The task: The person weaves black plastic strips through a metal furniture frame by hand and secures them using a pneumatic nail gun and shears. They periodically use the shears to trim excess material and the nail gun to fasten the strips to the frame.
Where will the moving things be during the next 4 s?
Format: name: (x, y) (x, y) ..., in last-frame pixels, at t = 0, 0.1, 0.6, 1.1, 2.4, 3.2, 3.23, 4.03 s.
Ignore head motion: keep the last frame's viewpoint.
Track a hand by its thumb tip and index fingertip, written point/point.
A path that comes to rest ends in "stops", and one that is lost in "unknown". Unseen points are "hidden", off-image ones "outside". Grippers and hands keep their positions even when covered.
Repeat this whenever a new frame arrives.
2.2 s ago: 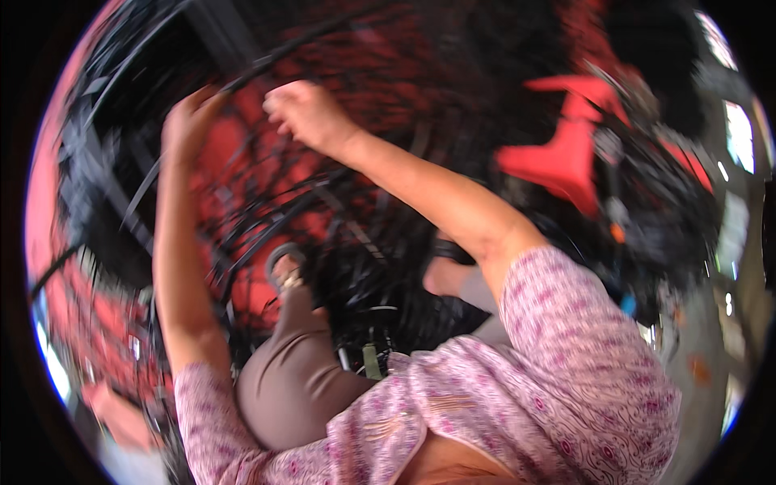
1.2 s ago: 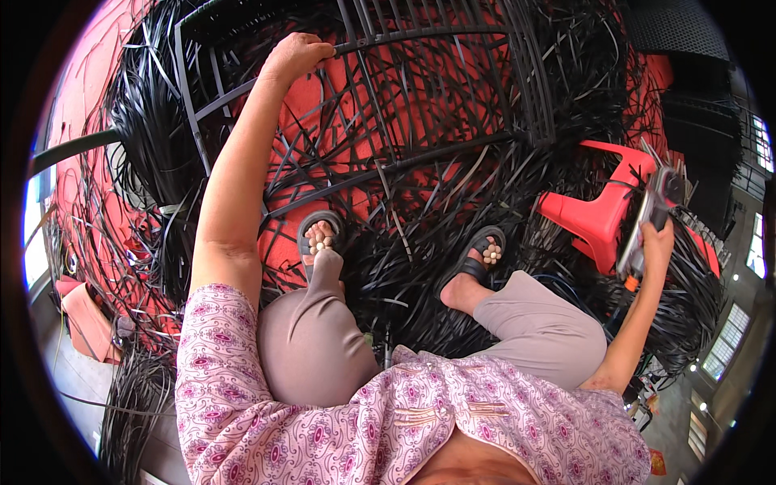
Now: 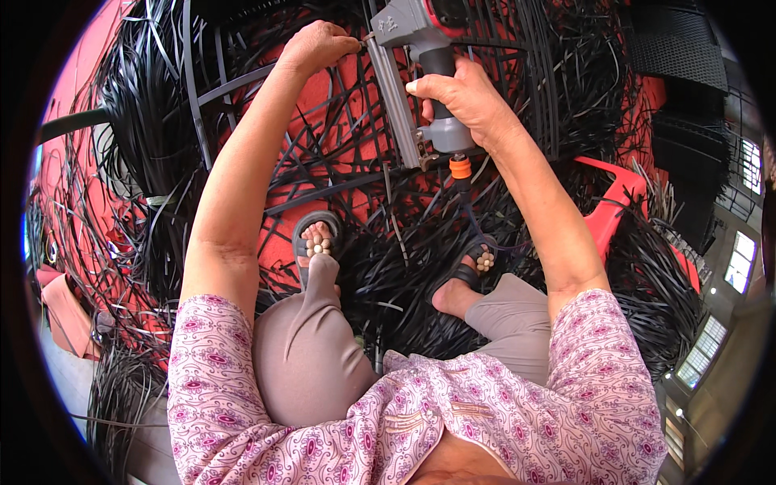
black metal furniture frame: (364, 91) (366, 92) (365, 88) (365, 88) (450, 120) stops
gray pneumatic nail gun: (422, 70) (424, 72) (418, 66) (415, 61) (619, 249) (620, 267) stops
purple-handled shears: hidden hidden hidden hidden hidden (590, 380) (590, 380) (657, 415)
left hand: (354, 48)/(344, 50) (354, 47)/(345, 48) (358, 49)/(348, 46) (357, 50)/(344, 48) (328, 207)/(322, 199) (261, 291)/(258, 288) (258, 289)/(256, 286) (382, 426)/(391, 398)
right hand: (414, 88)/(421, 91) (410, 86)/(420, 87) (410, 84)/(420, 77) (418, 80)/(427, 68) (606, 248)/(620, 248) (585, 384)/(587, 380) (584, 382)/(585, 379) (644, 430)/(649, 420)

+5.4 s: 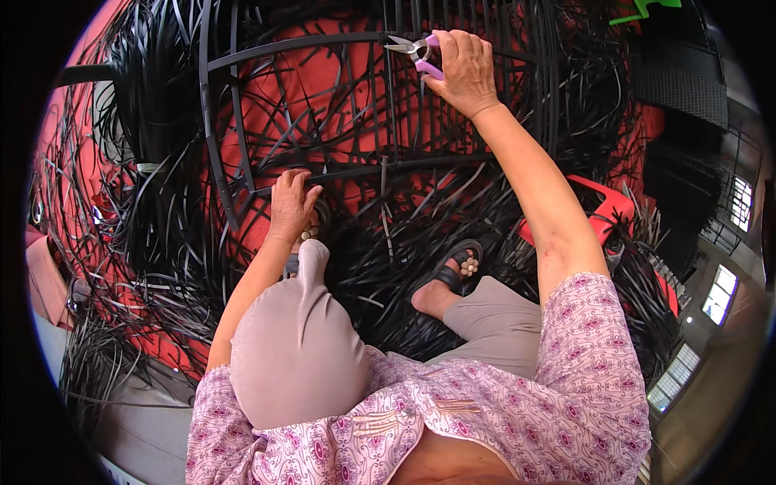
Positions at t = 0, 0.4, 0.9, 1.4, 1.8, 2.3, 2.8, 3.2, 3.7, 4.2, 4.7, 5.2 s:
black metal furniture frame: (370, 91) (372, 91) (371, 88) (380, 85) (404, 59) outside (441, 105) (438, 189) (425, 207) (410, 220) (436, 203) (421, 171)
purple-handled shears: (420, 52) (410, 47) (410, 44) (633, 174) (630, 381) (582, 424) (556, 393) (559, 427) stops
black plastic strip: hidden hidden hidden hidden hidden hidden hidden hidden hidden (470, 360) (441, 328) (390, 272)
left hand: (319, 189)/(308, 174) (315, 186)/(307, 177) (315, 184)/(308, 175) (322, 190)/(317, 174) (340, 192)/(323, 179) outside (336, 115)/(259, 74) (271, 277)/(209, 227) (317, 325)/(277, 238) (424, 302)/(450, 259) (434, 255)/(447, 206) (466, 179)/(441, 118)
right hand: (427, 72)/(436, 36) (416, 70)/(425, 30) (415, 56)/(428, 38) (629, 165)/(634, 152) (635, 372)/(640, 373) (589, 420)/(588, 421) (565, 385)/(568, 393) (603, 395)/(609, 389) (479, 270)/(491, 237) (468, 441)/(449, 423) (424, 397)/(400, 380) (367, 314)/(349, 304)

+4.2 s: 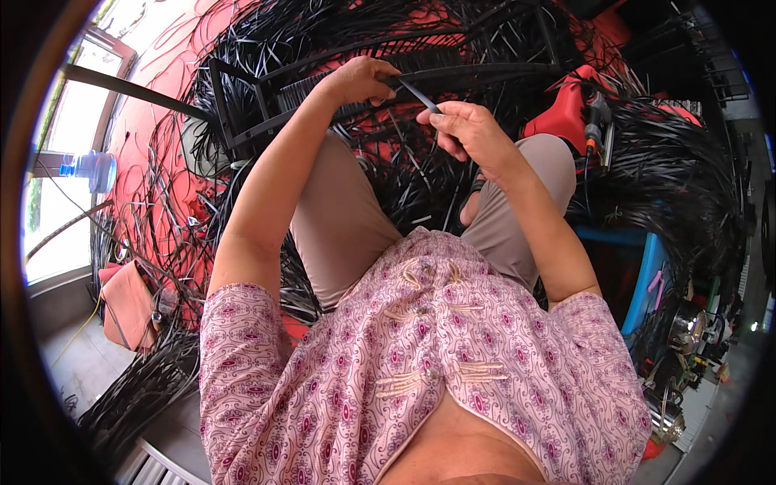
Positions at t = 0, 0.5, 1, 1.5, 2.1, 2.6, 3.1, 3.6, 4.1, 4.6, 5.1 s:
black metal furniture frame: (382, 82) (387, 68) (377, 61) (375, 49) (379, 52) (386, 73) (382, 79) (382, 76) (378, 66) (382, 51) (388, 45)
black plastic strip: (418, 95) (393, 85) (377, 98) (385, 102) (371, 60) (381, 83) (383, 86) (370, 56) (333, 25) outside (337, 18)
left hand: (393, 96)/(400, 79) (376, 62)/(373, 49) (369, 34)/(360, 31) (371, 14)/(361, 9) (374, 21)/(360, 18) (396, 101)/(385, 86) (398, 104)/(383, 92) (394, 92)/(372, 80) (384, 56)/(370, 50) outside/(365, 8) (342, 15)/(360, 21)
right hand: (431, 119)/(420, 124) (399, 118)/(386, 121) (383, 146)/(375, 155) (399, 214)/(396, 201) (466, 171)/(473, 135) (374, 89)/(391, 91) (381, 98)/(392, 93) (368, 47)/(365, 28) (368, 14)/outside (372, 36)/(368, 21) (363, 33)/(370, 21)

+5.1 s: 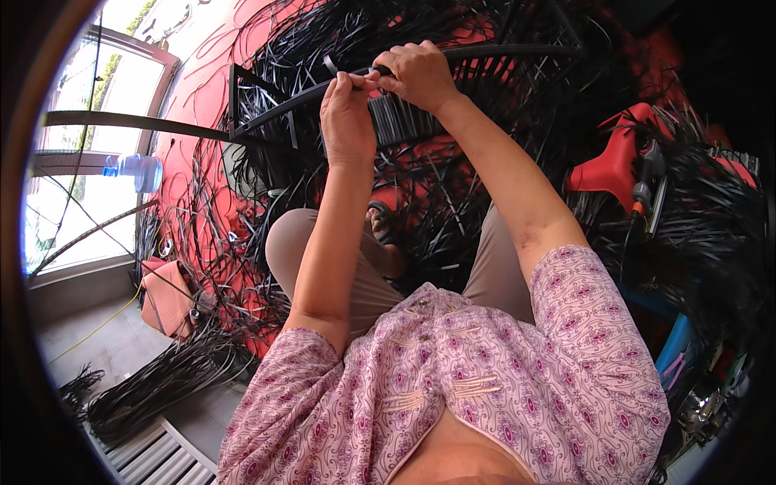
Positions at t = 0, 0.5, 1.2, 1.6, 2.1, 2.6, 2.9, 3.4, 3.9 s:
black metal furniture frame: (406, 95) (407, 94) (396, 102) (388, 105) (394, 101) (393, 93) (390, 93) (394, 91) (417, 91)
black plastic strip: (339, 70) (340, 94) (409, 158) (367, 72) (350, 43) (347, 44) (345, 43) (328, 44) (339, 36)
left hand: (339, 73)/(362, 79) (351, 111)/(370, 126) (426, 193)/(433, 216) (368, 71)/(359, 88) (364, 66)/(359, 69) (361, 64)/(358, 65) (358, 79)/(358, 57) (357, 75)/(361, 55) (375, 57)/(380, 37)
right hand: (377, 81)/(384, 66) (372, 76)/(372, 57) (370, 84)/(381, 68) (371, 95)/(383, 77) (372, 92)/(380, 70) (371, 77)/(368, 60) (370, 74)/(365, 58) (387, 66)/(382, 32) (445, 42)/(444, 23)

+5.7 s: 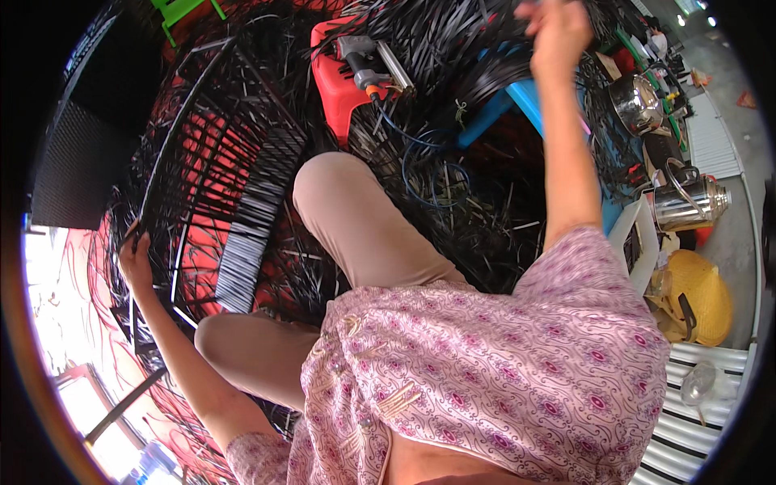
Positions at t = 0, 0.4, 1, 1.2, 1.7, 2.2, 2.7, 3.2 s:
black metal furniture frame: (218, 188) (216, 201) (185, 226) (184, 221) (174, 227) (173, 220) (174, 231) (177, 224)
black plastic strip: (131, 230) (129, 221) (115, 217) (116, 207) (112, 217) (121, 211) stops
black plastic strip: (515, 42) (354, 104) (209, 211) (184, 225) (146, 193) (112, 160) (110, 189) (152, 211)
left hand: (144, 230)/(138, 218) (149, 223)/(143, 212) (136, 208)/(136, 214) (140, 203)/(137, 213) (143, 203)/(141, 215) (144, 205)/(140, 217) (145, 215)/(138, 215) (145, 221)/(137, 211)

